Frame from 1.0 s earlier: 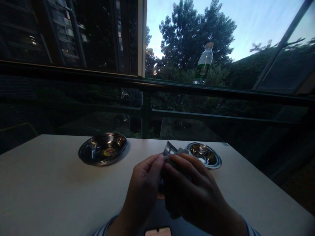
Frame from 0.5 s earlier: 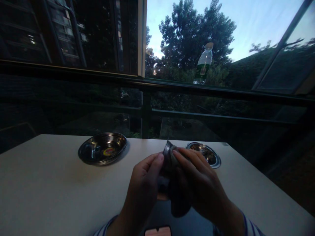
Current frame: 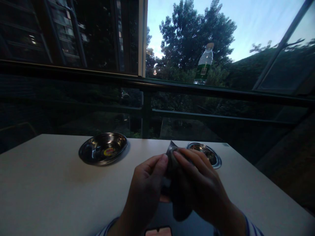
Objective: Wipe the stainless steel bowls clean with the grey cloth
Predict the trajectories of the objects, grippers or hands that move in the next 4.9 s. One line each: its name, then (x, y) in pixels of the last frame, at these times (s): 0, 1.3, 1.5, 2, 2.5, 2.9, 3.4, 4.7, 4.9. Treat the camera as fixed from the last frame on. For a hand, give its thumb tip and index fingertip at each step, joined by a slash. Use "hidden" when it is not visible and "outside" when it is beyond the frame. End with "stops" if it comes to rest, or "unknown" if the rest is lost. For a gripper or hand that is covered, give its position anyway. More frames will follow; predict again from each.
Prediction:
medium stainless steel bowl: (169, 170) (166, 169) (169, 171) (166, 170) (169, 171) (164, 172) (170, 171) (167, 169) (161, 165)
grey cloth: (180, 184) (176, 181) (181, 183) (175, 182) (179, 183) (176, 182) (180, 183) (179, 182) (173, 183)
left hand: (168, 157)/(174, 162) (165, 157)/(171, 167) (166, 156)/(173, 162) (167, 157)/(175, 164) (169, 159)/(177, 163) (168, 154)/(174, 159) (171, 158)/(178, 166) (166, 155)/(173, 164) (158, 151)/(163, 160)
right hand: (181, 175)/(172, 156) (177, 182)/(168, 164) (178, 178)/(171, 160) (174, 182)/(166, 163) (179, 175)/(172, 156) (173, 184)/(165, 163) (180, 175)/(172, 157) (179, 174)/(172, 156) (175, 181)/(168, 162)

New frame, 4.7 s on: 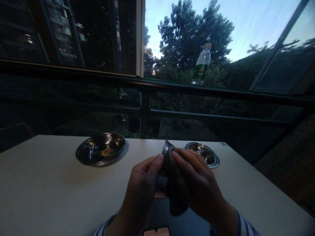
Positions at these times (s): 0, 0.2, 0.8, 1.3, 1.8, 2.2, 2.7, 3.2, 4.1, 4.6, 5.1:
medium stainless steel bowl: (165, 169) (159, 165) (162, 167) (163, 171) (166, 170) stops
left hand: (164, 155)/(170, 164) (155, 151)/(161, 160) (160, 155)/(166, 159) (166, 156)/(170, 161) (168, 158)/(170, 158) (168, 158)/(171, 157) (169, 158)/(172, 158) (168, 157)/(170, 155) (167, 157)/(169, 157) (169, 159)/(170, 156) (169, 159)/(170, 154)
right hand: (177, 174)/(170, 156) (173, 181)/(165, 162) (172, 177)/(166, 159) (173, 174)/(167, 156) (175, 172)/(167, 154) (174, 172)/(167, 155) (173, 174)/(167, 158) (170, 179)/(163, 159) (170, 179)/(164, 159) (174, 176)/(168, 157) (173, 180)/(167, 159)

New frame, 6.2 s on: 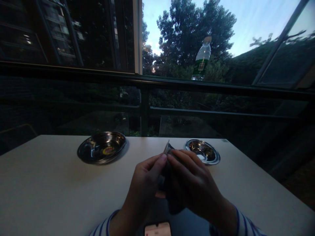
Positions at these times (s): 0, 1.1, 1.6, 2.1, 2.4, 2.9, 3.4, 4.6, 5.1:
grey cloth: (174, 182) (182, 176) (174, 170) (179, 174) (174, 170) (174, 174) (174, 174) (181, 173) (178, 169)
left hand: (169, 156)/(173, 155) (172, 159)/(178, 164) (157, 151)/(163, 156) (164, 154)/(169, 158) (161, 152)/(168, 155) (163, 153)/(169, 160) (163, 153)/(168, 158) (170, 156)/(177, 164) (167, 153)/(173, 160)
right hand: (173, 174)/(166, 156) (185, 157)/(176, 147) (162, 191)/(154, 169) (177, 163)/(172, 149) (168, 182)/(160, 165) (173, 175)/(167, 158) (172, 176)/(166, 160) (180, 166)/(173, 151) (173, 174)/(166, 156)

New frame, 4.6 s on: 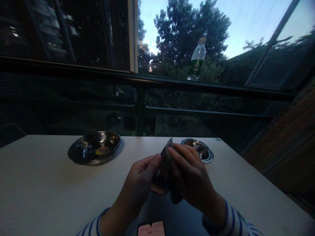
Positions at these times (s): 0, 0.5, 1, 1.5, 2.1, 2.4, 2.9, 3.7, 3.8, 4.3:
medium stainless steel bowl: (163, 167) (159, 165) (158, 172) (157, 168) (150, 162) (154, 170) (152, 163) (151, 154) (148, 153) (147, 152)
grey cloth: (174, 172) (171, 168) (177, 169) (178, 170) (180, 168) (179, 165) (182, 165) (182, 160) (178, 160) (172, 158)
left hand: (164, 155)/(171, 163) (161, 152)/(167, 160) (160, 152)/(165, 159) (151, 146)/(154, 154) (141, 141)/(145, 145) (145, 144)/(149, 148) (136, 140)/(143, 141) (131, 140)/(138, 133) (130, 141)/(138, 133) (129, 138)/(136, 131)
right hand: (173, 165)/(167, 150) (167, 173)/(160, 156) (167, 177)/(159, 158) (176, 166)/(167, 148) (179, 161)/(171, 142) (176, 165)/(166, 146) (181, 158)/(174, 138) (185, 161)/(186, 137) (181, 165)/(183, 141) (169, 175)/(164, 157)

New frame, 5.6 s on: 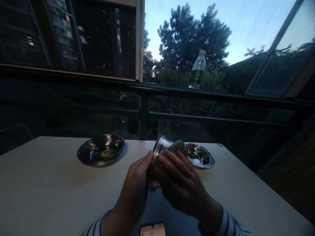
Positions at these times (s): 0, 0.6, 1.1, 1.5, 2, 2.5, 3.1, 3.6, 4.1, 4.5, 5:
medium stainless steel bowl: (160, 161) (163, 166) (159, 168) (154, 165) (152, 162) (156, 168) (156, 171) (158, 170) (159, 173) (159, 173) (159, 171)
grey cloth: (170, 163) (174, 168) (181, 163) (175, 167) (170, 166) (175, 171) (167, 168) (167, 167) (174, 168) (174, 169) (166, 167)
left hand: (155, 152)/(164, 154) (161, 155)/(165, 167) (145, 148)/(153, 146) (138, 146)/(145, 144) (137, 146)/(144, 144) (142, 148)/(149, 147) (144, 150)/(149, 150) (146, 150)/(150, 151) (149, 149)/(153, 153) (150, 150)/(154, 153) (153, 151)/(156, 160)
right hand: (165, 183)/(154, 169) (170, 175)/(163, 157) (180, 164)/(176, 143) (170, 175)/(163, 155) (166, 182)/(157, 162) (169, 176)/(162, 157) (162, 188)/(150, 172) (159, 191)/(148, 175) (165, 183)/(156, 164) (165, 181)/(158, 162) (161, 190)/(150, 174)

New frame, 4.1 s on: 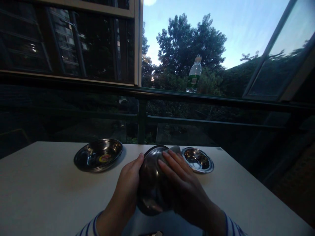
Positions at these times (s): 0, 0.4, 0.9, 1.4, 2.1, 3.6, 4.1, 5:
medium stainless steel bowl: (157, 180) (156, 180) (156, 177) (160, 179) (160, 180) (156, 175) (155, 177) (150, 166)
grey cloth: (172, 174) (172, 175) (164, 173) (178, 172) (167, 174) (177, 171) (174, 170) (173, 165)
left hand: (146, 155)/(150, 158) (147, 155)/(152, 158) (150, 156)/(154, 165) (151, 156)/(155, 166) (154, 158)/(157, 168) (141, 152)/(148, 150) (142, 154)/(152, 153) (133, 149)/(143, 146)
right hand: (162, 190)/(153, 169) (163, 188)/(155, 167) (158, 197)/(147, 180) (178, 165)/(170, 151) (159, 200)/(148, 182) (170, 182)/(161, 165) (168, 186)/(159, 171) (170, 189)/(160, 175)

